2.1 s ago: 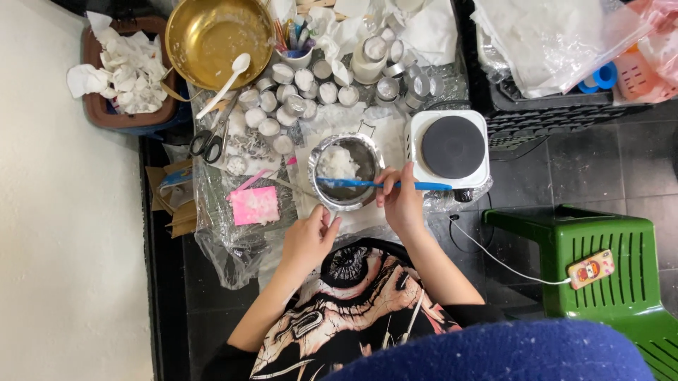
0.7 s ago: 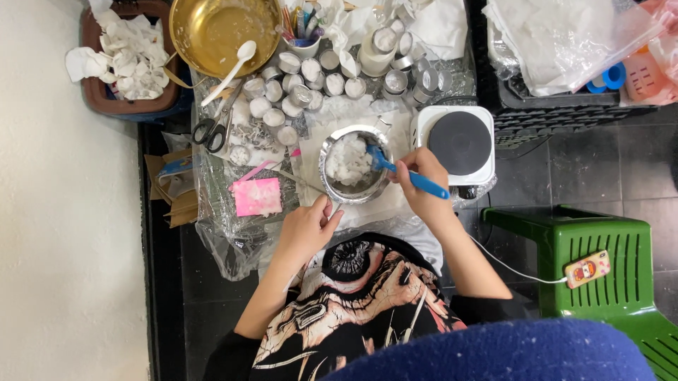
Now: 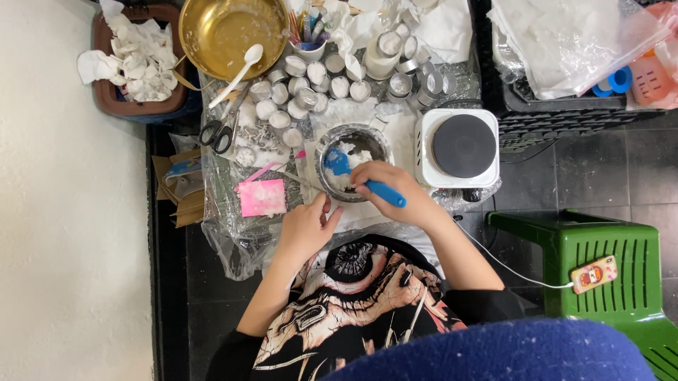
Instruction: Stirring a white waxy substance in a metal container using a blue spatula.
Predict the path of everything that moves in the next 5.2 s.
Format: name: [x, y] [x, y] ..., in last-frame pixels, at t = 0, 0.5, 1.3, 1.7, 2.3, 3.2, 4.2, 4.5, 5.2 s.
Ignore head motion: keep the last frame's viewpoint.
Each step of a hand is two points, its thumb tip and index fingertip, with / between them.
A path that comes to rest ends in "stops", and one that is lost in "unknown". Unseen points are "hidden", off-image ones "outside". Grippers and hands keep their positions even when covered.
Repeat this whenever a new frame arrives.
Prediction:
small steel melting pot: [354, 162] [357, 165] [357, 164] [350, 163] [356, 165] [369, 166] [361, 165] [366, 166] [367, 166]
blue spatula: [364, 178] [412, 182] [407, 188] [414, 190] [410, 181] [398, 188] [416, 189] [409, 182] [411, 189]
left hand: [341, 211]/[327, 211] [345, 214]/[334, 213] [350, 214]/[339, 212] [346, 213]/[337, 208] [341, 214]/[332, 202] [354, 216]/[345, 210] [348, 215]/[337, 211] [349, 214]/[339, 207] [342, 211]/[331, 201]
right hand: [360, 188]/[362, 185] [403, 169]/[401, 173] [415, 177]/[403, 186] [422, 185]/[409, 193] [402, 189]/[408, 176] [405, 179]/[390, 196] [410, 185]/[408, 189] [398, 178]/[402, 179] [396, 204]/[410, 188]

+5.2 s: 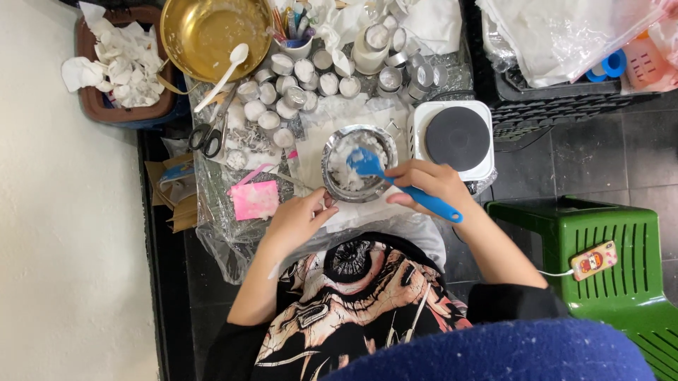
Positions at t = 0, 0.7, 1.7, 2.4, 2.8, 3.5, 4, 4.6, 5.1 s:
small steel melting pot: [359, 163] [358, 164] [352, 167] [345, 165] [346, 165] [350, 164] [347, 163] [348, 163] [323, 157]
blue spatula: [403, 185] [415, 169] [402, 197] [406, 188] [392, 184] [400, 193] [395, 187] [399, 174] [343, 196]
left hand: [336, 210]/[325, 200] [333, 208]/[321, 205] [346, 217]/[335, 213] [339, 216]/[329, 214] [341, 216]/[330, 214] [344, 214]/[333, 213] [342, 214]/[330, 213] [342, 213]/[330, 213] [318, 210]/[311, 213]
right hand: [388, 200]/[401, 184] [403, 161]/[411, 170] [409, 180]/[396, 190] [425, 173]/[405, 181] [397, 188]/[390, 191] [400, 177]/[388, 187] [418, 172]/[404, 183] [394, 166]/[399, 168] [372, 194]/[375, 177]

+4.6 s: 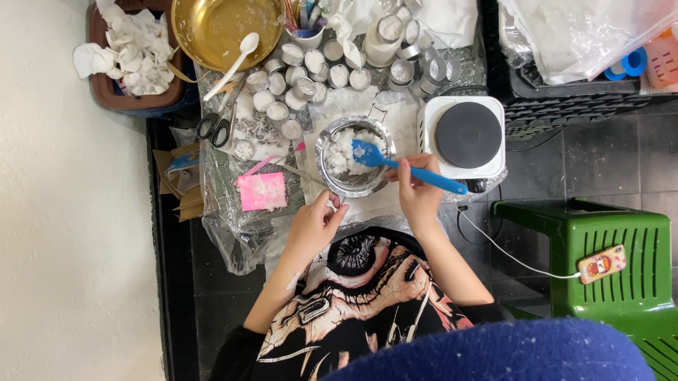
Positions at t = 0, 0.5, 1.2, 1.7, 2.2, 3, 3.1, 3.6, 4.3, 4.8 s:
small steel melting pot: [355, 157] [330, 150] [315, 145] stops
blue spatula: [407, 169] [349, 190] [330, 194] stops
left hand: [347, 207]/[336, 207] [323, 204]/[316, 206] [336, 201]/[305, 195] stops
right hand: [402, 161]/[407, 163] [378, 189]/[382, 172] [388, 162]/[385, 154] [344, 141]/[332, 130] [330, 148]/[328, 134] [342, 145]/[334, 132] [360, 144]/[346, 130] [381, 182]/[383, 179] [369, 154]/[373, 149] [376, 126]/[375, 118]

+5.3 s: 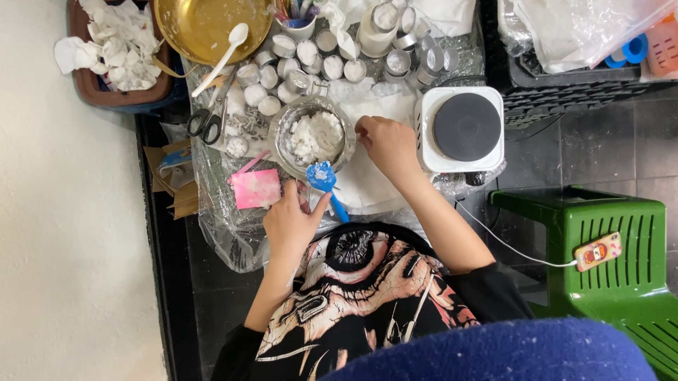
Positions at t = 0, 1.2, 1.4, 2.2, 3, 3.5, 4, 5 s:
right hand: [360, 137]/[361, 131] [364, 200]/[364, 191] [364, 199]/[367, 196] [380, 188]/[381, 181] [374, 165]/[378, 164] [365, 147]/[364, 142] [380, 175]/[383, 173] [352, 151]/[342, 136]

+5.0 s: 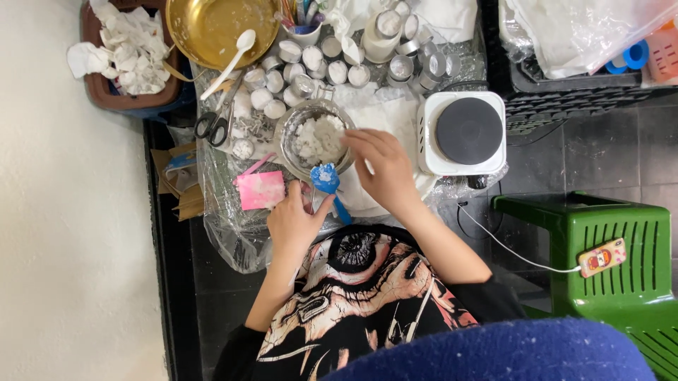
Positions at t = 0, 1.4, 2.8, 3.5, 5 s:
small steel melting pot: [316, 140] [326, 145] [343, 149] [348, 156] [358, 157]
blue spatula: [332, 192] [393, 156] [369, 173] [381, 180] [381, 176]
left hand: [333, 196]/[305, 192] [325, 199]/[313, 194] [334, 200]/[321, 197] [339, 211]/[326, 206] [345, 206]/[333, 199]
right hand: [356, 154]/[347, 138] [399, 175]/[393, 164] [374, 176]/[373, 178] [389, 183]/[383, 187] [395, 187]/[387, 173]

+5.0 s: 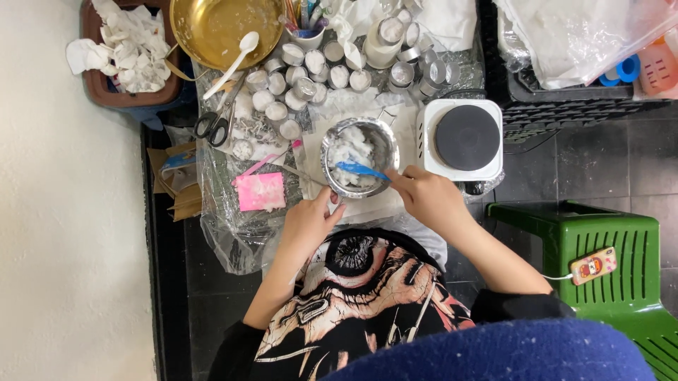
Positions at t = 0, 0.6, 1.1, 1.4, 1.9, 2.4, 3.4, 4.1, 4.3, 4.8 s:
blue spatula: [381, 176] [380, 166] [384, 165] [400, 150] [401, 145] [391, 177] [376, 182] [379, 173] [392, 170] [392, 163]
left hand: [345, 206]/[333, 199] [341, 208]/[331, 199] [342, 209]/[331, 199] [345, 212]/[335, 203] [350, 206]/[340, 197] [357, 205]/[349, 199] [350, 207]/[337, 205] [350, 208]/[338, 204] stops
right hand: [395, 187]/[387, 173] [405, 186]/[389, 161] [411, 180]/[393, 162] [412, 162]/[407, 146] [431, 166]/[412, 141] [402, 191]/[402, 185] [392, 195]/[389, 191] [388, 185]/[392, 175] [410, 189]/[421, 181] [409, 179]/[408, 172]

